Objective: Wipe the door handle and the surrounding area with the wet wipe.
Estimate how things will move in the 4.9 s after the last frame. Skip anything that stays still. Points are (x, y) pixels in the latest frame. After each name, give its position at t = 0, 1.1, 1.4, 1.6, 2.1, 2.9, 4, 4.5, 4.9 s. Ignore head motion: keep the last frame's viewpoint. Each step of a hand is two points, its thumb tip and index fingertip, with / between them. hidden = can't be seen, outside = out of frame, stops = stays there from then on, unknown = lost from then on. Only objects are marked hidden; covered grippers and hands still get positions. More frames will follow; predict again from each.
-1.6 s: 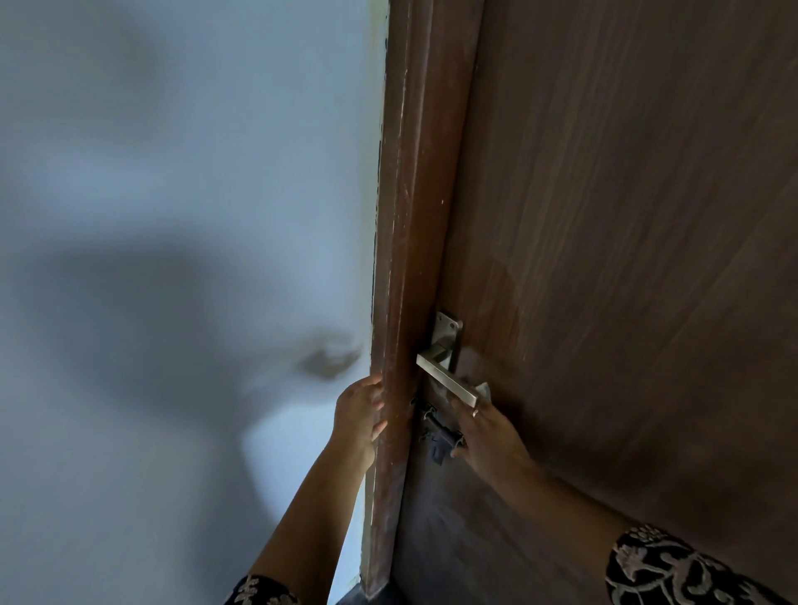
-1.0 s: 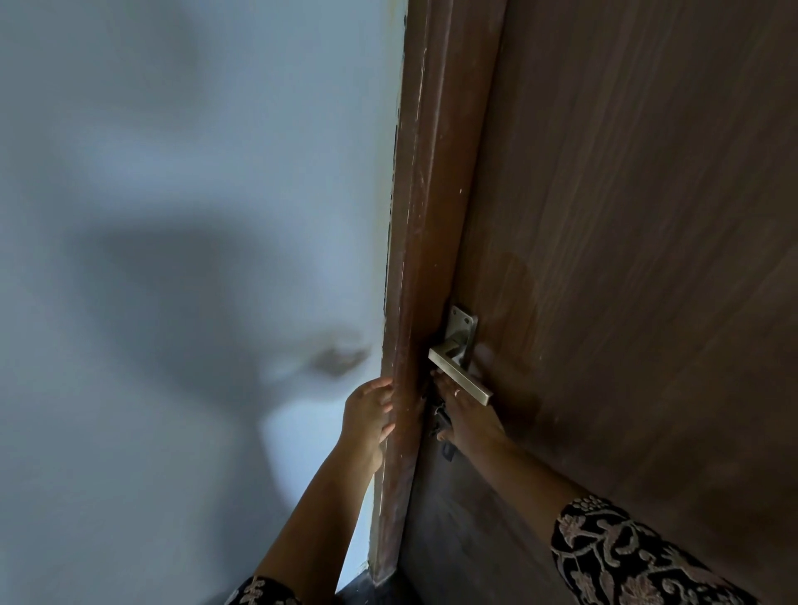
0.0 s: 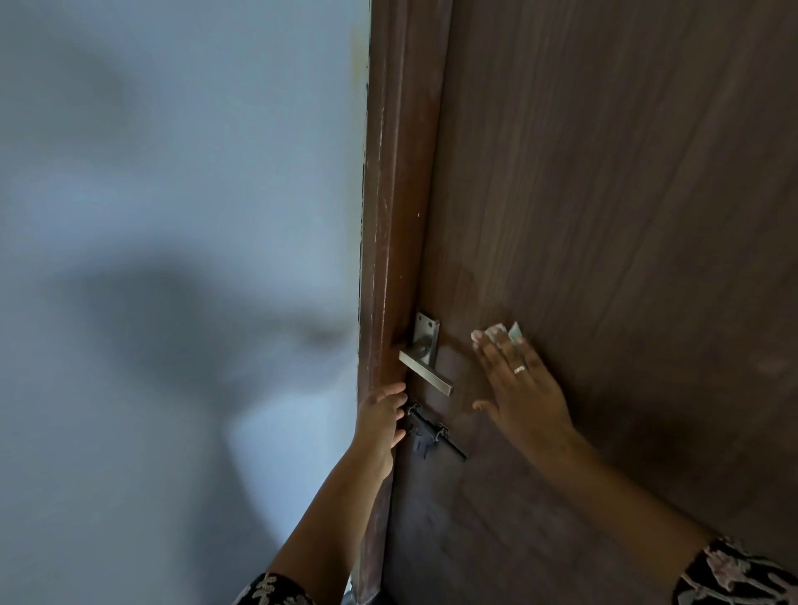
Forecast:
pale green wet wipe: (501, 333) (464, 234) (503, 314) (500, 360) (458, 400) hidden (449, 331) (417, 346) (410, 343)
left hand: (406, 401)/(411, 390) (409, 357)/(411, 348) (400, 369)/(401, 362) (396, 385)/(399, 377) (394, 409)/(401, 398) (391, 408)/(396, 398) (384, 412)/(389, 404) (403, 404)/(409, 395) (396, 407)/(401, 397)
right hand: (478, 402)/(485, 336) (429, 295)/(443, 231) (463, 369)/(482, 310) (463, 416)/(479, 357) (431, 456)/(439, 401) (411, 424)/(411, 380) (455, 375)/(445, 333) (426, 363)/(414, 338) (416, 346)/(413, 335)

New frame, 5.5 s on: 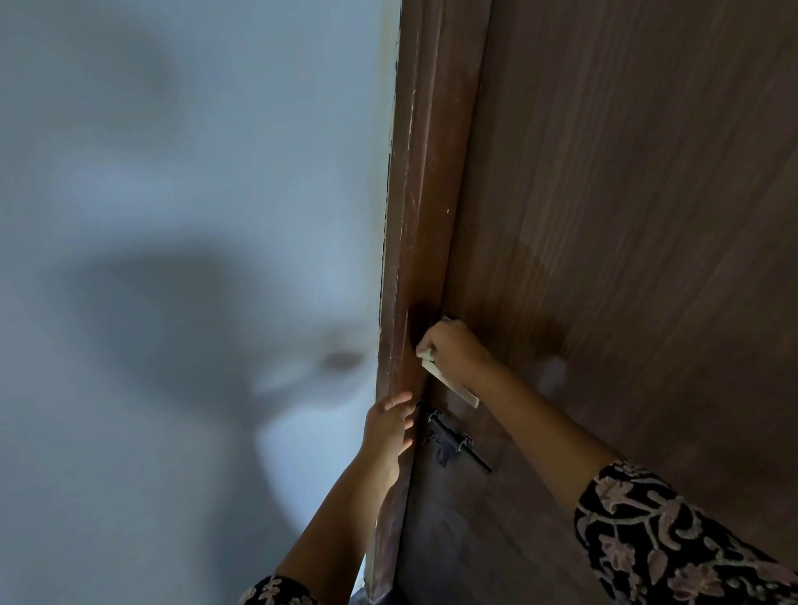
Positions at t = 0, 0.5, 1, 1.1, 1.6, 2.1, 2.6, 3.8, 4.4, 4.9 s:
pale green wet wipe: (428, 354) hidden hidden hidden (451, 384) (483, 415) (492, 383) (469, 369) (464, 394) (446, 293)
left hand: (411, 412)/(418, 399) (406, 404)/(412, 395) (410, 407)/(413, 398) (410, 409)/(414, 400) (408, 414)/(412, 403) (448, 419)/(456, 408) (451, 415)/(459, 405) (413, 418)/(420, 406) (408, 420)/(412, 409) (420, 414)/(428, 401)
right hand: (430, 353)/(423, 343) (415, 374)/(422, 374) (454, 397)/(434, 400) (461, 402)/(443, 406) (437, 342)/(446, 347) (473, 383)/(472, 391) (480, 372)/(485, 372) (481, 425)/(463, 369) (474, 444)/(462, 387) (464, 328)/(444, 285)

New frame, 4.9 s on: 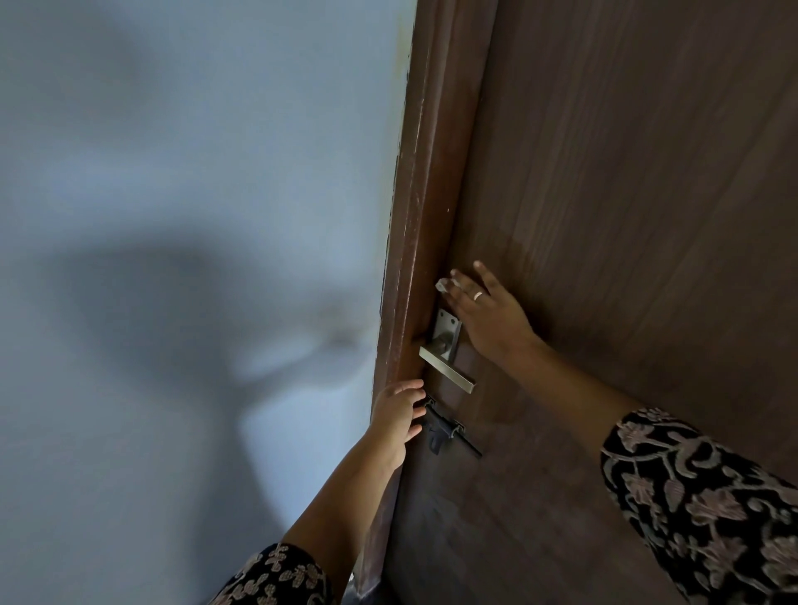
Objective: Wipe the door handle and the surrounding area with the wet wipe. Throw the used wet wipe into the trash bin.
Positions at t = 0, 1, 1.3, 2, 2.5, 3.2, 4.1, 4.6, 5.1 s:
pale green wet wipe: (445, 287) (445, 386) (429, 370) (466, 369) (502, 373) (463, 449) (499, 581) outside outside
left hand: (420, 398)/(427, 386) (409, 407)/(414, 397) (409, 405)/(415, 395) (415, 417)/(421, 406) (393, 437)/(392, 433) (446, 430)/(443, 408) (494, 585)/(499, 581) outside outside
right hand: (461, 320)/(443, 280) (454, 430)/(444, 387) (441, 406)/(431, 368) (472, 420)/(475, 373) (505, 415)/(509, 367) (456, 445)/(453, 420) (494, 590)/(495, 544) outside outside

